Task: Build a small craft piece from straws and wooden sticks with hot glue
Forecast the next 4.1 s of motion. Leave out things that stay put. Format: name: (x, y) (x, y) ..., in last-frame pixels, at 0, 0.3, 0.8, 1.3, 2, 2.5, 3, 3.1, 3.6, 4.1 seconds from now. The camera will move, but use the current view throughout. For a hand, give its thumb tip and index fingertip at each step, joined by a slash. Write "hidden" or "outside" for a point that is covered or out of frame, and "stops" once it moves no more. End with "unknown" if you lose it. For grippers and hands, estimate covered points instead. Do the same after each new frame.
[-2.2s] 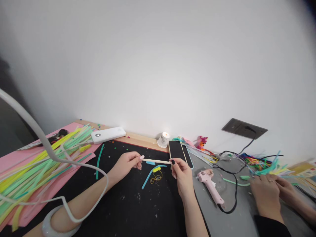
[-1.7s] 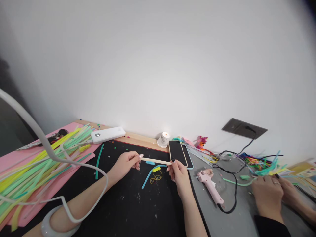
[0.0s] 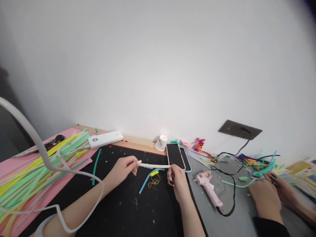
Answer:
cream flat straw strip: (154, 166) (154, 166) (153, 167) (150, 166) (141, 165) (139, 164) (137, 164) (138, 162) (139, 157) (141, 157)
pink hot glue gun: (208, 188) (208, 188) (208, 188) (208, 188) (208, 188) (208, 188) (208, 188) (208, 188) (203, 178) (205, 180)
left hand: (140, 161)/(137, 170) (140, 161)/(137, 169) (140, 160)/(139, 163) (139, 158)/(138, 159) (141, 159)/(143, 158) (146, 163)/(145, 164) (149, 169)/(148, 166) (148, 168)/(149, 165) (145, 162)/(143, 164) (145, 163)/(143, 165)
right hand: (171, 164)/(171, 174) (171, 166)/(174, 176) (167, 167)/(167, 178) (164, 168)/(164, 180) (158, 169)/(155, 181) (156, 170)/(153, 184) (151, 173)/(147, 188) (149, 175)/(144, 189) (202, 179)/(201, 174) (207, 188)/(212, 184)

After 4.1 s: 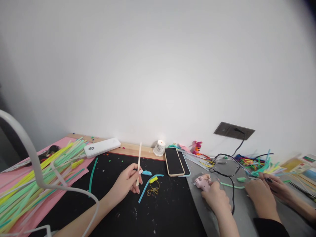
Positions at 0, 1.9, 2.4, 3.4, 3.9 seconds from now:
cream flat straw strip: (139, 164) (150, 163) (152, 167) stops
pink hot glue gun: (204, 183) (172, 173) (176, 170) stops
left hand: (143, 169)/(141, 172) (145, 179)/(146, 182) (145, 183)/(146, 186) stops
right hand: (206, 191)/(211, 187) (165, 174)/(162, 170) (171, 170)/(168, 168) (171, 170)/(167, 171) (169, 171)/(166, 172)

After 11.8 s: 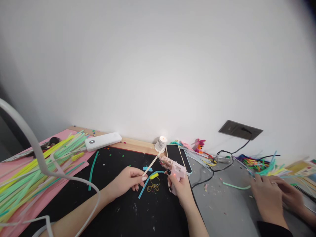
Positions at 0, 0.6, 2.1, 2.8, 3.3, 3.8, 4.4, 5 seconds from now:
cream flat straw strip: (152, 163) (154, 164) (152, 158) (141, 160) (140, 162) (146, 163) (150, 168) (148, 169)
pink hot glue gun: (175, 170) (189, 166) (208, 189) stops
left hand: (146, 177)/(147, 181) (147, 179)/(147, 183) (146, 179)/(146, 179) (134, 154)/(136, 156) (135, 157)/(137, 162) (137, 159)/(139, 165) (138, 166)/(142, 169) (144, 168)/(146, 170)
right hand: (169, 171)/(165, 168) (182, 166)/(180, 165) (149, 169)/(146, 174) (150, 171)/(144, 173) (150, 173)/(145, 174) (159, 167)/(159, 166) (165, 166)/(164, 168) (155, 169)/(155, 170)

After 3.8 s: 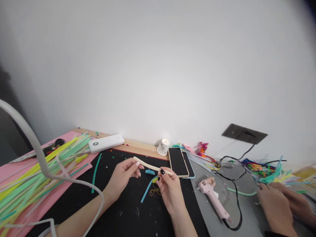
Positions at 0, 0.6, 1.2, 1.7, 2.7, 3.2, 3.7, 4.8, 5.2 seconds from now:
cream flat straw strip: (150, 167) (154, 171) (151, 172) (151, 174) (151, 181) (151, 187) (151, 189) (145, 211) (148, 206)
left hand: (140, 163)/(142, 168) (142, 169)/(145, 173) (147, 172)/(149, 173) (149, 174)/(150, 177) (146, 178)/(147, 190) (146, 186)/(148, 195) (151, 188)/(150, 195) (146, 226)/(149, 229) (147, 219)/(144, 221)
right hand: (163, 170)/(162, 169) (168, 170)/(167, 171) (159, 173)/(158, 173) (155, 175)/(155, 178) (156, 181)/(155, 185) (157, 188)/(154, 192) (157, 178)/(157, 184) (144, 194)/(146, 195) (149, 189)/(151, 191)

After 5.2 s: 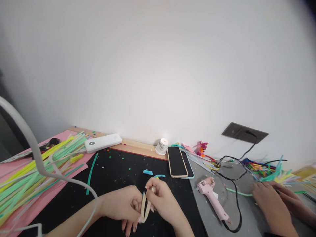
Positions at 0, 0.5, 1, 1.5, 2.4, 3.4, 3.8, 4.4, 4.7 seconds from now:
cream flat straw strip: (145, 209) (150, 182) (146, 174) (144, 175) (145, 179) (144, 187) (142, 199) stops
left hand: (143, 223)/(139, 224) (149, 188)/(154, 178) (143, 172)/(146, 167) (143, 171)/(146, 166) (147, 184)/(151, 181) (149, 186)/(147, 194) (148, 201)/(142, 206) (148, 199)/(144, 207) (148, 198)/(142, 207)
right hand: (146, 191)/(148, 192) (159, 172)/(159, 176) (155, 174)/(157, 168) (159, 173)/(156, 171) (166, 170)/(164, 178) (164, 171)/(160, 176) (161, 175)/(162, 184) (161, 174)/(159, 181) (162, 171)/(156, 176)

